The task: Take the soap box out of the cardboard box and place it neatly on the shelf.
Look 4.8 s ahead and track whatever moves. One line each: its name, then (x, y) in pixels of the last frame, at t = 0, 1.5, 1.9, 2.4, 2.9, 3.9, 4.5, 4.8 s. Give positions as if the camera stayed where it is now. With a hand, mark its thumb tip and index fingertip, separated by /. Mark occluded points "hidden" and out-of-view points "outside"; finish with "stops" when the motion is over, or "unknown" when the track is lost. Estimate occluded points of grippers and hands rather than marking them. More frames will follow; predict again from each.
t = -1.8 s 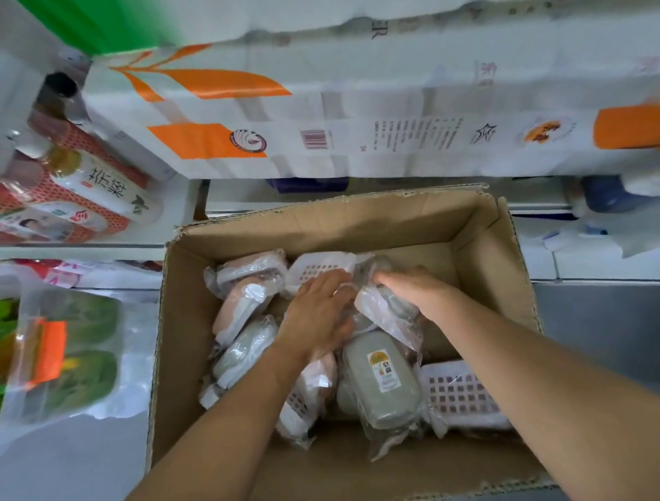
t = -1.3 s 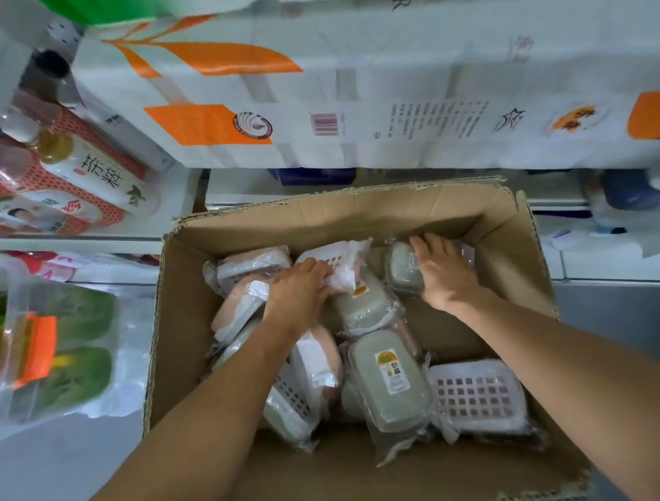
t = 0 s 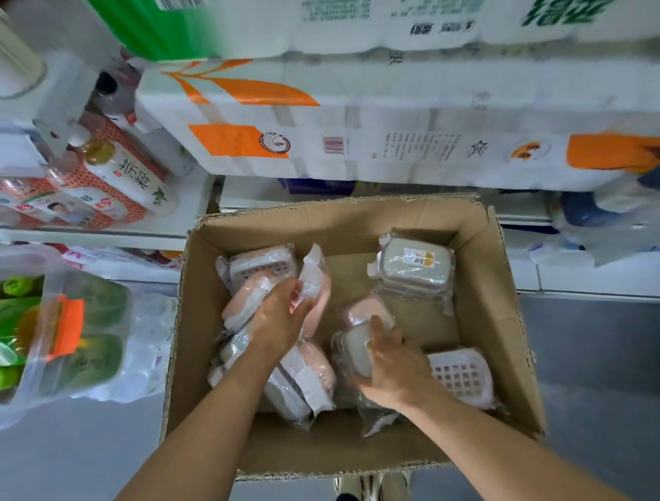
pink soap box in plastic wrap: (261, 265) (261, 265) (264, 287) (257, 284) hidden hidden hidden hidden
pink soap box in plastic wrap: (249, 300) (270, 319) (263, 347) (265, 355) (263, 309) (258, 285) (257, 301) (257, 301)
pink soap box in plastic wrap: (312, 294) (369, 339) (369, 339) (369, 339) (369, 339) (331, 286) (256, 273) (256, 273)
pink soap box in plastic wrap: (312, 372) (312, 372) (312, 372) (312, 372) (312, 372) (312, 372) (312, 372) (320, 391)
gray-green soap box in plastic wrap: (363, 353) (422, 256) stops
gray-green soap box in plastic wrap: (236, 348) (236, 348) (236, 348) (236, 348) (236, 348) (236, 348) (262, 392) (266, 396)
left hand: (312, 297)/(299, 296) (278, 334)/(269, 295) (265, 370)/(261, 325) (252, 391)/(274, 323) (280, 359)/(267, 287) (263, 309)/(249, 267) (273, 396)/(256, 367) (288, 406)/(261, 378)
right hand: (343, 374)/(373, 317) (292, 268)/(292, 232) (280, 286)/(278, 261) (273, 281)/(268, 264) (311, 284)/(288, 265) (340, 314)/(336, 262) (240, 322)/(272, 298) (286, 380)/(315, 390)

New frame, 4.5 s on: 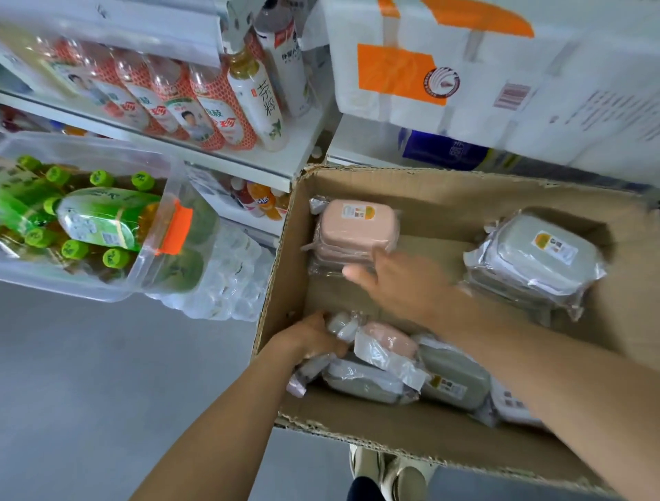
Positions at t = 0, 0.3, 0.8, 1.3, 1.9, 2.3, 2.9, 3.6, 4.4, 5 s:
pink soap box in plastic wrap: (467, 316) (467, 316) (467, 316) (456, 310) (340, 305) (356, 307) stops
pink soap box in plastic wrap: (390, 348) (402, 362) (358, 302) (353, 310) hidden hidden hidden hidden hidden hidden
pink soap box in plastic wrap: (519, 403) (519, 403) (519, 403) (519, 403) (519, 403) (538, 401) (565, 399) (609, 401) (368, 300) (360, 290)
gray-green soap box in plastic wrap: (453, 376) (453, 376) (453, 376) (453, 376) (453, 376) (453, 376) (453, 376) (453, 376) (453, 376) (429, 356)
gray-green soap box in plastic wrap: (327, 346) (338, 350) (318, 244) (312, 243) (312, 236) (432, 230) (573, 318) (519, 325) stops
left hand: (345, 352)/(328, 320) (366, 365)/(332, 331) (357, 265)/(300, 212) (343, 264)/(290, 197) (338, 254)/(286, 191) (440, 273)/(403, 185) (549, 348)/(575, 282) (462, 321)/(472, 295) (344, 341)/(361, 273) (326, 322)/(339, 269)
right hand: (346, 266)/(372, 254) (373, 339)/(398, 359) (369, 328)/(365, 280) (424, 308)/(479, 300) (349, 317)/(327, 273) (484, 346)/(476, 310) (547, 396)/(538, 393) (578, 372)/(577, 386) (434, 290)/(417, 281) (421, 382)/(415, 317)

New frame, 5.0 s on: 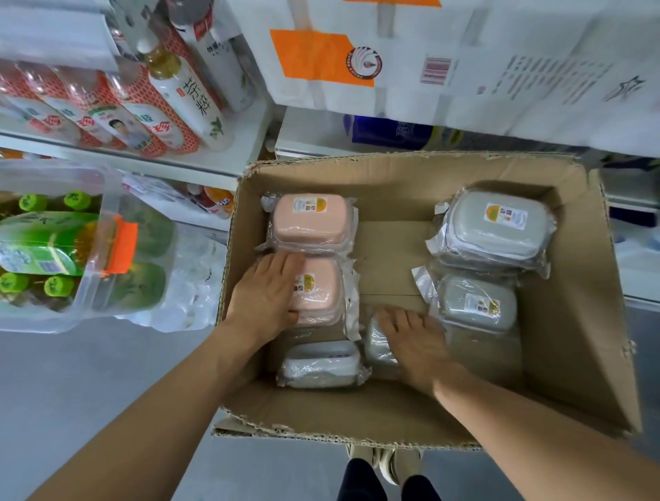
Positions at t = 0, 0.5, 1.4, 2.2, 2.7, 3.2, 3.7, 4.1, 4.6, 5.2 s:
pink soap box in plastic wrap: (310, 220) (310, 220) (310, 220) (310, 220) (305, 215) (464, 112) hidden hidden hidden hidden
pink soap box in plastic wrap: (307, 288) (307, 288) (307, 288) (304, 288) (307, 288) (315, 245) hidden hidden hidden hidden
gray-green soap box in plastic wrap: (397, 341) (405, 323) (532, 318) hidden hidden hidden hidden hidden hidden hidden
gray-green soap box in plastic wrap: (322, 365) (322, 365) (428, 309) (497, 303) stops
left hand: (291, 322)/(297, 267) (316, 314)/(315, 278) (436, 324)/(425, 314) (314, 307)/(299, 248) (311, 313)/(308, 253) (323, 310)/(298, 181) unknown
right hand: (394, 366)/(381, 303) (398, 341)/(404, 277) (427, 355)/(444, 264) (374, 265)/(375, 223) (322, 243)/(317, 188) (459, 190)/(499, 73) unknown

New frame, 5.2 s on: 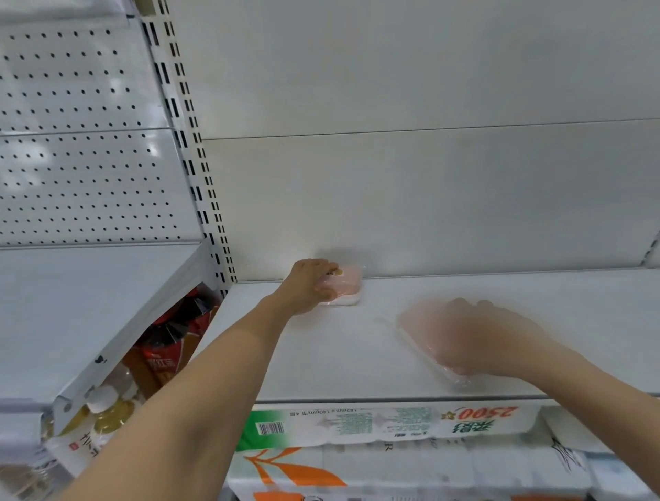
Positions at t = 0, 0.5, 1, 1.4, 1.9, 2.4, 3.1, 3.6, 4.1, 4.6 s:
pink soap box in plastic wrap: (435, 333) (382, 254) (397, 256) (345, 246) (332, 258) stops
left hand: (337, 294)/(335, 274) (319, 313)/(286, 263) (315, 313)/(283, 266) (316, 297)/(289, 266) (292, 297)/(272, 279) (282, 313)/(267, 273) outside outside outside outside
right hand: (437, 350)/(442, 307) (382, 270)/(394, 236) (397, 268)/(414, 238) (349, 259)/(352, 227) (338, 263)/(329, 240) (308, 270)/(318, 236) outside outside outside outside/(408, 496)

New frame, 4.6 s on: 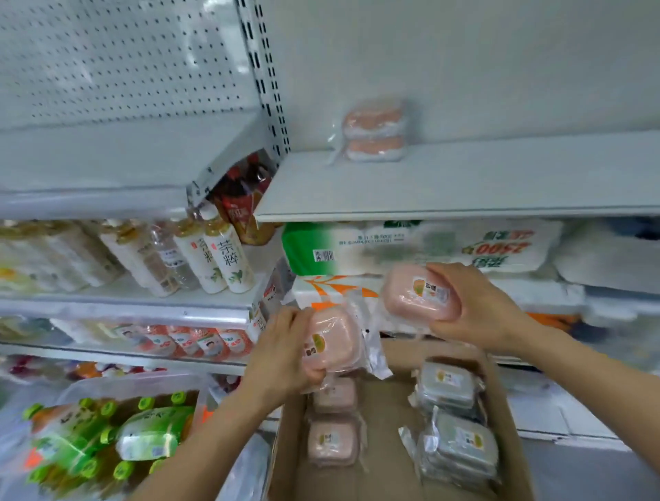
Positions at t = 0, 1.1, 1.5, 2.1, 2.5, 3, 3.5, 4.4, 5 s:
pink soap box in plastic wrap: (421, 296) (372, 168) (373, 174) (363, 153) (363, 157) (375, 168) stops
pink soap box in plastic wrap: (332, 340) (297, 123) (276, 121) (273, 107) (275, 105) (324, 81) (360, 135) (374, 134) (374, 134)
left hand: (323, 376)/(316, 316) (316, 150)/(289, 143) (302, 138)/(279, 140) (293, 120)/(274, 115) (295, 114)/(275, 111) (321, 67)/(325, 113) (346, 157)/(335, 125) (356, 166)/(335, 129) (331, 386)/(324, 367)
right hand: (431, 327)/(428, 267) (355, 171)/(384, 154) (395, 168)/(341, 160) (359, 171)/(369, 151) (356, 173)/(351, 140) (336, 90)/(353, 76) (380, 115)/(396, 120) (388, 170)/(401, 137) (377, 381)/(371, 354)

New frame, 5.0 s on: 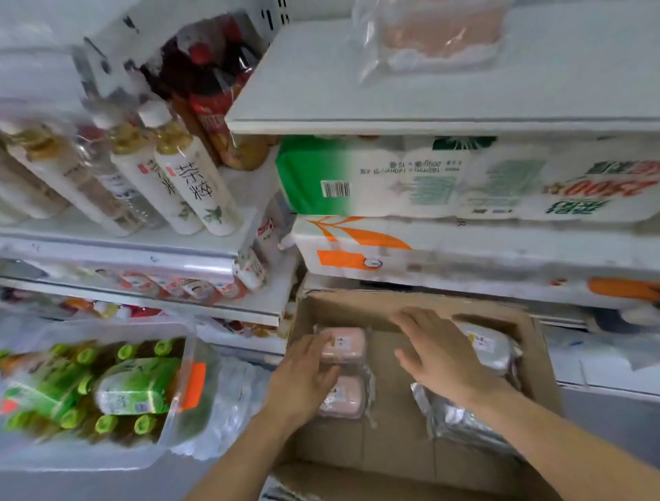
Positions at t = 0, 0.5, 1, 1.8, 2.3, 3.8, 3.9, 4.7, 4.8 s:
pink soap box in plastic wrap: (342, 344) (329, 349) (356, 346) outside outside hidden outside stops
pink soap box in plastic wrap: (341, 395) (343, 398) (349, 401) (394, 192) outside outside outside outside outside
left hand: (341, 363)/(332, 334) (329, 410)/(333, 369) (345, 426)/(339, 374) (367, 263)/(338, 115) outside outside outside outside (473, 28)/outside
right hand: (398, 356)/(393, 322) (354, 359)/(345, 322) (372, 356)/(380, 316) outside/(644, 60) outside outside outside outside outside

